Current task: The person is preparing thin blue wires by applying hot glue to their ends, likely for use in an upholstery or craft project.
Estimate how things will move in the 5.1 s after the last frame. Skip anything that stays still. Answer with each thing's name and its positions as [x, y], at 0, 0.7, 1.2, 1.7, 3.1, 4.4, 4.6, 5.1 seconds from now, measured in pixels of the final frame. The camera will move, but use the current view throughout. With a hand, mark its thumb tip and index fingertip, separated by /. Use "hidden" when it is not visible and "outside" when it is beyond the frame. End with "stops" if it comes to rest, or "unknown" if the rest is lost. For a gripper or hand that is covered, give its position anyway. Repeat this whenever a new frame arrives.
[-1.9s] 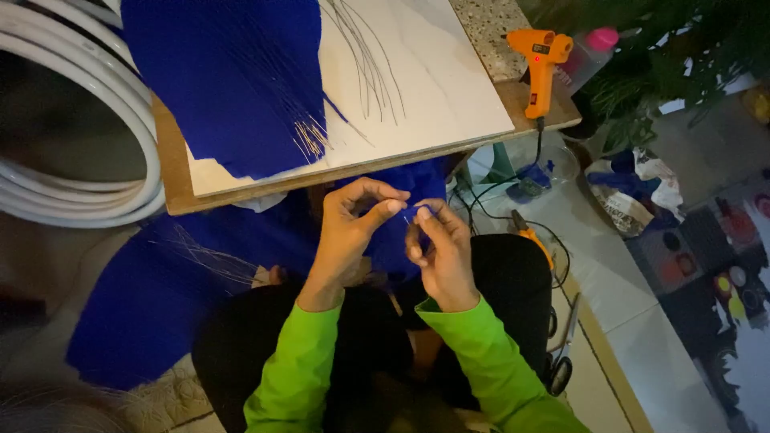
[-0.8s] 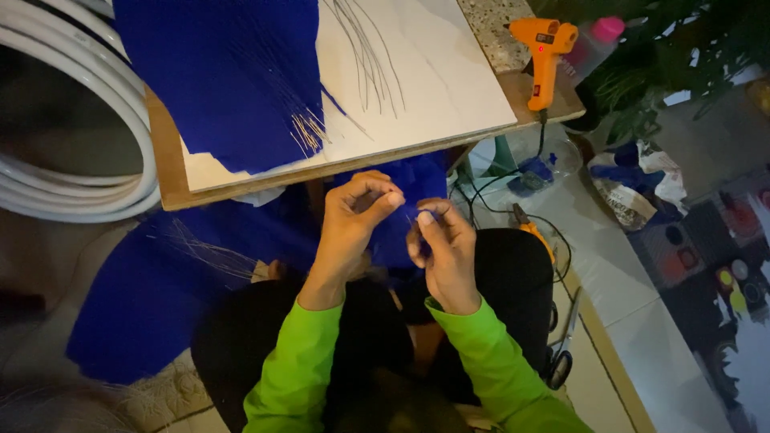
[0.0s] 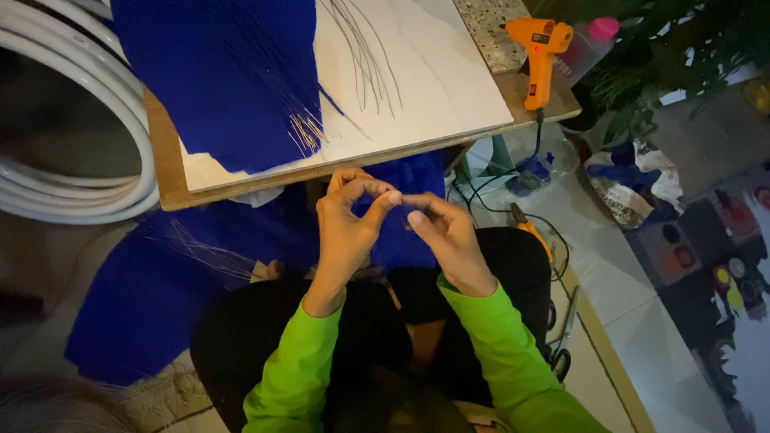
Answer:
right hand: [410, 217]/[402, 200] [416, 206]/[409, 211] [414, 210]/[412, 211] [410, 208]/[405, 212] [407, 213]/[407, 211] [407, 216]/[411, 220] stops

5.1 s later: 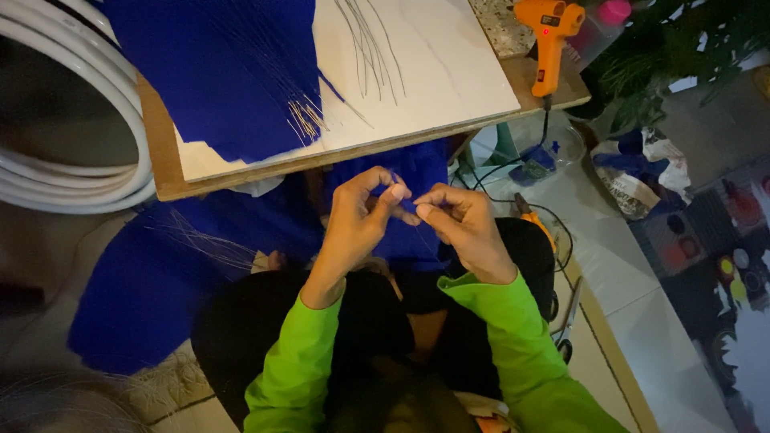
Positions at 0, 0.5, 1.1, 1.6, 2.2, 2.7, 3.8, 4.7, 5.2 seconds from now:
left hand: [400, 183]/[403, 197] [406, 177]/[393, 184] [405, 189]/[403, 192] [405, 187]/[404, 186] [406, 189]/[405, 187] [406, 192]/[410, 194] [407, 190]/[408, 192] [398, 191]/[403, 184] [401, 183]/[400, 185]

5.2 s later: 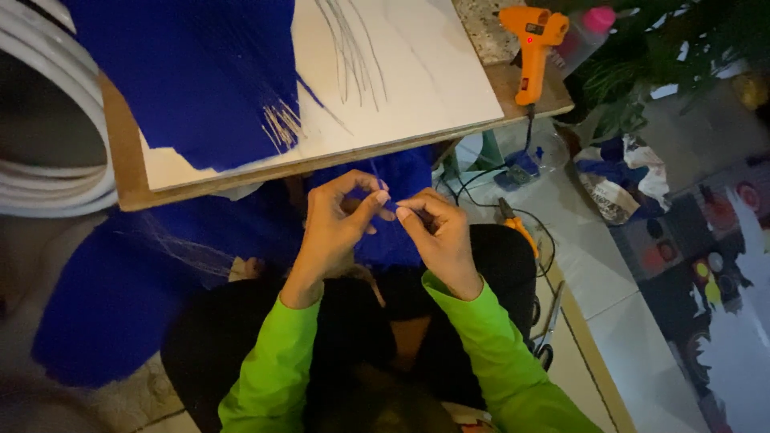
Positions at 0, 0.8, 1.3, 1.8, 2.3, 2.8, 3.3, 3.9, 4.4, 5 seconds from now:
orange hot glue gun: [533, 43] [545, 90] [454, 240] [447, 239] [449, 242] [447, 241] [453, 244] [474, 244] [589, 47] [476, 215]
thin blue-wrapped wire: [386, 197] [367, 183] [370, 186] [374, 186] [373, 188] [373, 188] [373, 187] [370, 186] [367, 182] [362, 178]
left hand: [385, 192]/[384, 194] [373, 185]/[372, 187] [372, 181]/[372, 178] [376, 187]/[376, 183] [375, 185]/[375, 182] [375, 186]/[372, 180] [374, 185]/[371, 177] [373, 186]/[371, 185] [368, 189]/[366, 186] [366, 177]/[363, 180]
right hand: [401, 210]/[395, 210] [527, 105]/[529, 94] [442, 252]/[438, 257] [441, 245]/[447, 254] [445, 251]/[465, 251] [440, 250]/[463, 258] [444, 256]/[466, 255] [463, 249]/[467, 278] [572, 62]/[577, 49] [462, 225]/[475, 240]

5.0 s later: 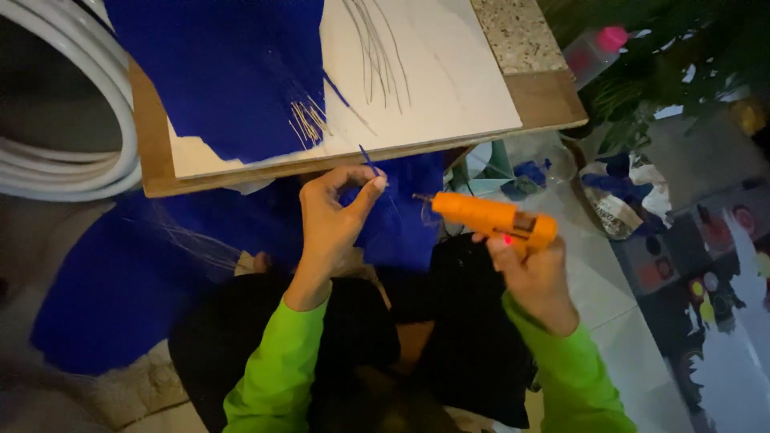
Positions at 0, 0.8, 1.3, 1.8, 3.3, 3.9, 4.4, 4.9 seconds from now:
orange hot glue gun: [499, 223] [474, 238] [473, 239] [474, 243] [552, 60] stops
thin blue-wrapped wire: [379, 179] [385, 182] [385, 183] [384, 183] [386, 184] [393, 189] [404, 188] [399, 198]
left hand: [384, 178]/[380, 181] [388, 182]/[387, 182] [387, 183]/[386, 182] [388, 182]/[385, 186] [392, 185]/[386, 188] [395, 191]/[391, 193] [403, 190]/[397, 192] [408, 202]/[398, 197]
right hand: [478, 232]/[489, 248] [462, 246]/[485, 264] [456, 247]/[486, 266] [458, 252]/[486, 270] [547, 117]/[555, 103] [412, 203]/[407, 205] [425, 203]/[417, 205] [421, 214]/[417, 219]

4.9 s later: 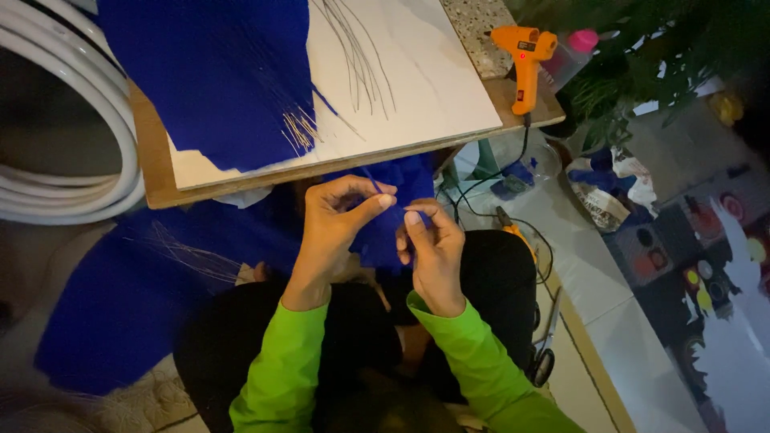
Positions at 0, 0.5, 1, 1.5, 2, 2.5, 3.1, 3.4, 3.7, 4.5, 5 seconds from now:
left hand: [397, 201]/[387, 197] [393, 187]/[382, 194] [394, 204]/[390, 196] [394, 195]/[384, 197] [394, 214]/[393, 211] [403, 203]/[396, 197] [404, 205]/[399, 195] [409, 202]/[398, 192] [406, 197]/[398, 196] [396, 197]/[393, 199] [395, 191]/[389, 200]

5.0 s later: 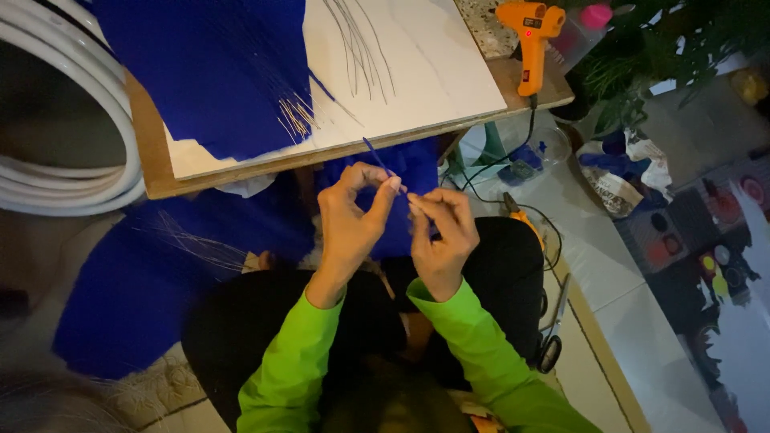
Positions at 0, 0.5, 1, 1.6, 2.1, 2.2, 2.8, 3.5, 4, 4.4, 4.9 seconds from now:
thin blue-wrapped wire: [396, 182] [395, 179] [390, 178] [352, 169] [396, 191] [396, 192] [404, 189] [401, 195] [400, 191] [407, 195] [398, 187]
left hand: [396, 178]/[389, 187] [397, 177]/[393, 181] [392, 180]/[389, 186] [356, 169]/[353, 174] [396, 196]/[393, 198] [398, 196]/[393, 198] [405, 189]/[400, 194] [408, 200]/[404, 204] [408, 192]/[398, 205] [412, 195]/[402, 196] [401, 192]/[396, 193]
right hand: [412, 197]/[409, 191] [410, 194]/[408, 192] [410, 198]/[405, 198] [453, 236]/[452, 238] [425, 221]/[405, 192] [406, 222]/[401, 201] [415, 207]/[414, 206] [411, 214]/[412, 220] [420, 205]/[414, 205] stops

